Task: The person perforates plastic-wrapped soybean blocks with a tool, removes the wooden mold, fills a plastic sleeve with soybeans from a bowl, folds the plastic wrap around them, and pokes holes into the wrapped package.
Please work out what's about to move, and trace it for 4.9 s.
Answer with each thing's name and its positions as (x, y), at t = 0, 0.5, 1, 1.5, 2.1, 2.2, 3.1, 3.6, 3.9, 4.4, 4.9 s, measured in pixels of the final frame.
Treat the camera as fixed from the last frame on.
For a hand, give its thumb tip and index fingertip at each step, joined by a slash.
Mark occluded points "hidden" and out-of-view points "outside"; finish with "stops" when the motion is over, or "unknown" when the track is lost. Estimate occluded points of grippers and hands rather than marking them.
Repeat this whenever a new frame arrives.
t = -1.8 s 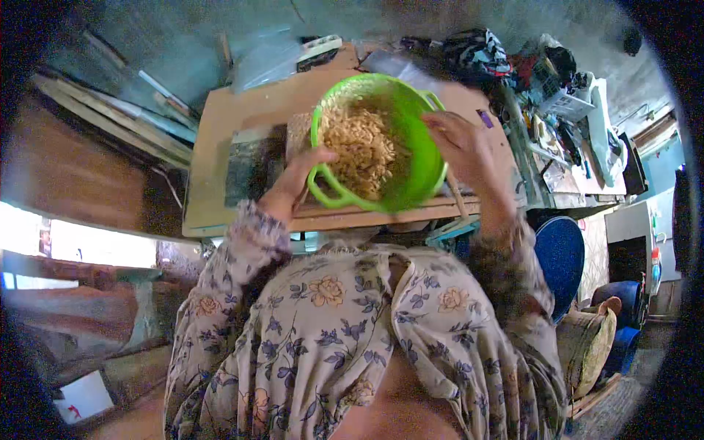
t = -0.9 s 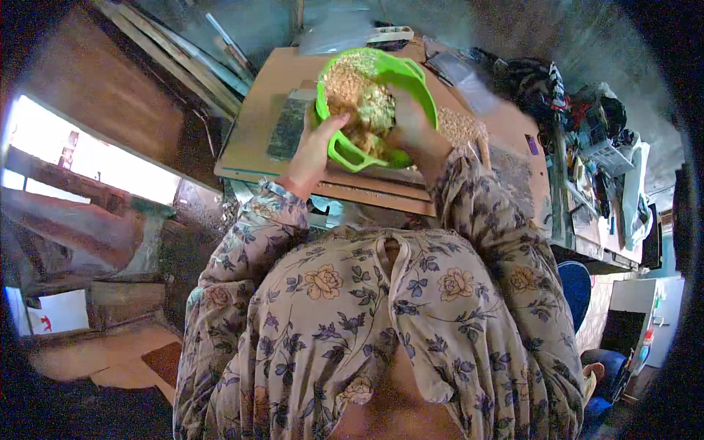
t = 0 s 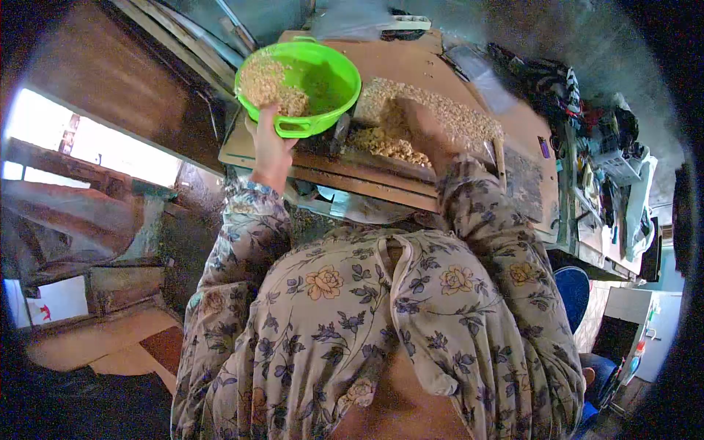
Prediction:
left hand: (268, 102)/(267, 98) (267, 113)/(271, 108) (279, 110)/(280, 105) (280, 112)/(286, 105) (283, 112)/(288, 106) (282, 114)/(286, 108) (288, 113)/(293, 107) stops
right hand: (398, 101)/(388, 108) (367, 128)/(365, 123) (345, 160)/(343, 149) (378, 140)/(376, 130) (357, 145)/(358, 141) (359, 148)/(362, 140) (431, 144)/(425, 135) (447, 155)/(436, 148) (420, 160)/(421, 147) (462, 174)/(460, 167) (451, 173)/(446, 161)

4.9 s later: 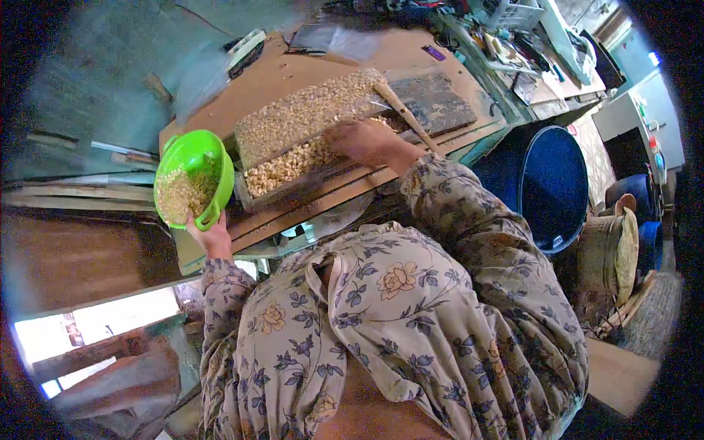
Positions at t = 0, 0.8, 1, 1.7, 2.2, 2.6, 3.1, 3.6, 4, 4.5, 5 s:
green plastic bowl of soybeans: (194, 178) (189, 180) (182, 166) (288, 185) (293, 189) (278, 178) (270, 151) (301, 153) (313, 157) (309, 159) (302, 162)
wooden stick: (406, 115) (400, 110) (402, 113) (415, 116) (411, 119) (397, 126) stops
left hand: (186, 214)/(194, 203) (178, 215)/(186, 200) (171, 218)/(177, 201) (243, 222)/(245, 200) (250, 226)/(250, 201) (224, 216)/(236, 199) (241, 182)/(223, 149) (280, 176)/(264, 152) (276, 186)/(271, 169) (275, 193)/(275, 179) (270, 199)/(266, 181)
right hand: (347, 152)/(336, 145) (385, 123)/(377, 117) (382, 112)/(378, 110) (418, 133)/(420, 127) (414, 133)/(415, 129) (427, 117)/(434, 106) (296, 137)/(296, 134) (305, 135)/(283, 143) (328, 124)/(311, 132) (388, 73)/(373, 77) (382, 107)/(381, 109)

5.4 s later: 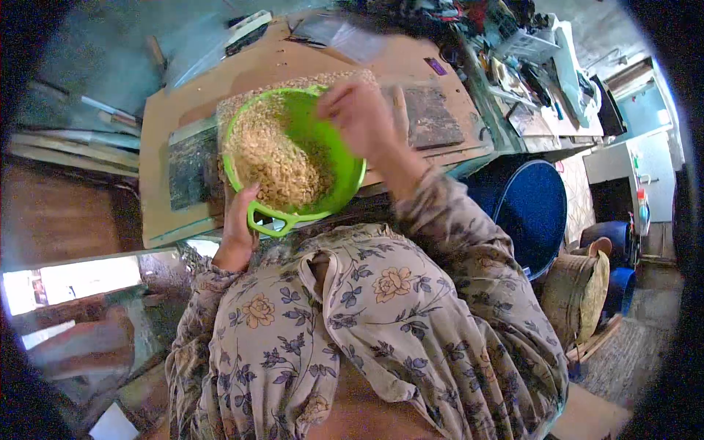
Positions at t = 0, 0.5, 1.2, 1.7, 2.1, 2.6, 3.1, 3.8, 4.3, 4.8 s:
green plastic bowl of soybeans: (293, 155) (269, 164) (284, 162) (270, 163) (264, 165) (266, 165) (274, 152) (286, 150) (282, 150) (280, 153)
left hand: (258, 206)/(259, 188) (248, 218)/(229, 200) (251, 218)/(237, 190) (241, 225)/(226, 191) (235, 229)/(223, 195) (239, 223)/(227, 194) (254, 203)/(247, 178) (251, 200)/(242, 176) (253, 207)/(244, 182) (246, 194)/(249, 175)
right hand: (330, 98)/(321, 99) (370, 130)/(367, 119) (336, 100)/(329, 90) (391, 127)/(389, 123) (396, 125)/(399, 123) (382, 95)/(378, 90) (283, 169)/(283, 162) (392, 111)/(391, 108) (399, 104)/(399, 103) (366, 106)/(360, 98)

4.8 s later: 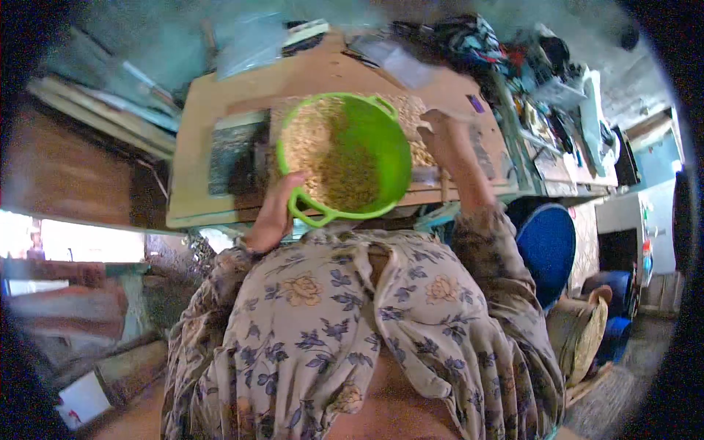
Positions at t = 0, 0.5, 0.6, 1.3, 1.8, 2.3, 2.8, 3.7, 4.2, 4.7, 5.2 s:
green plastic bowl of soybeans: (344, 156) (290, 86) (262, 65) (255, 70) stops
wooden stick: (443, 170) (443, 170) (443, 170) (440, 171) (443, 171) (348, 173) (299, 176) (369, 165) (464, 140) (461, 130) (460, 131)
left hand: (299, 189)/(302, 172) (236, 101)/(250, 96) (226, 70)/(242, 71) (250, 97)/(243, 84) (244, 144)/(232, 130) (251, 143)/(240, 130) (257, 140)/(248, 129) (275, 165)/(266, 143) (292, 165)/(271, 145) unknown
right hand: (423, 130)/(418, 121) (467, 115)/(470, 105) (470, 157)/(475, 158) (451, 211)/(449, 211) (448, 208)/(447, 208) (362, 213)/(362, 208) (311, 215)/(314, 210) (373, 206)/(375, 199) (466, 153)/(468, 152) (458, 152)/(461, 150) (466, 138)/(470, 136)

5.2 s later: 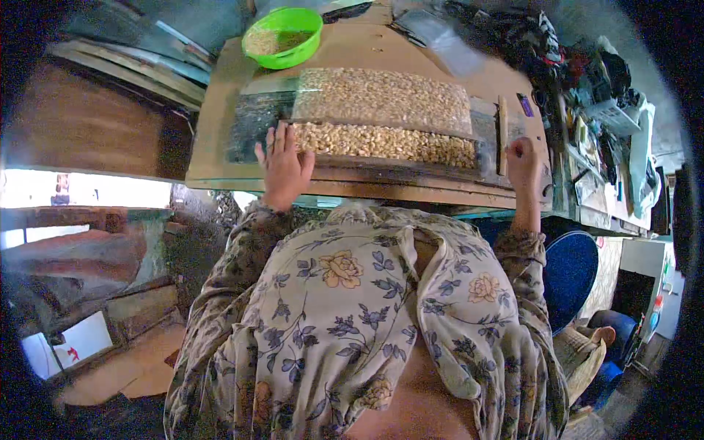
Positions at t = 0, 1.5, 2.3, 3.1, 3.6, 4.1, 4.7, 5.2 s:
left hand: (308, 151)/(289, 126) (316, 144)/(302, 121) (321, 148)/(304, 121) (323, 150)/(307, 119) (335, 159)/(323, 123) (289, 168)/(291, 148) (290, 137)/(288, 135) (288, 141)/(286, 138)
right hand: (508, 146)/(513, 145) (499, 150)/(501, 149) (490, 175)/(508, 155) (470, 174)/(467, 144) (455, 177)/(450, 143) (473, 190)/(468, 159) (471, 157)/(471, 146) (475, 164)/(475, 152)

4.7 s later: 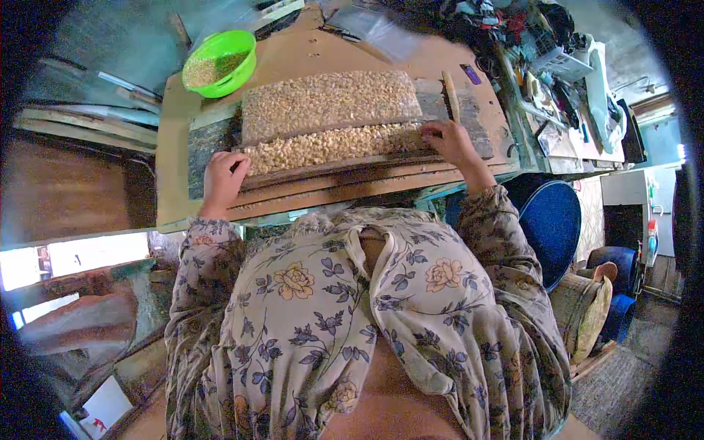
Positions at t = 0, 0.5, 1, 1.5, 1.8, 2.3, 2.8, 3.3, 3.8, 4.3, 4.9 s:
left hand: (246, 162)/(243, 160) (245, 166)/(242, 163) (245, 159)/(241, 157) (242, 156)/(243, 133) (242, 157)/(239, 154) (251, 161)/(254, 149) (251, 165)/(259, 155) (241, 166)/(246, 164) (328, 154)/(334, 128) stops
right hand: (426, 138)/(424, 126) (432, 143)/(429, 131) (426, 133)/(426, 126) (426, 131)/(418, 106) (423, 129)/(423, 121) (430, 134)/(428, 127) (423, 138)/(417, 129) (427, 142)/(420, 135) (432, 148)/(422, 138) (510, 146)/(511, 145) (512, 151)/(515, 155)

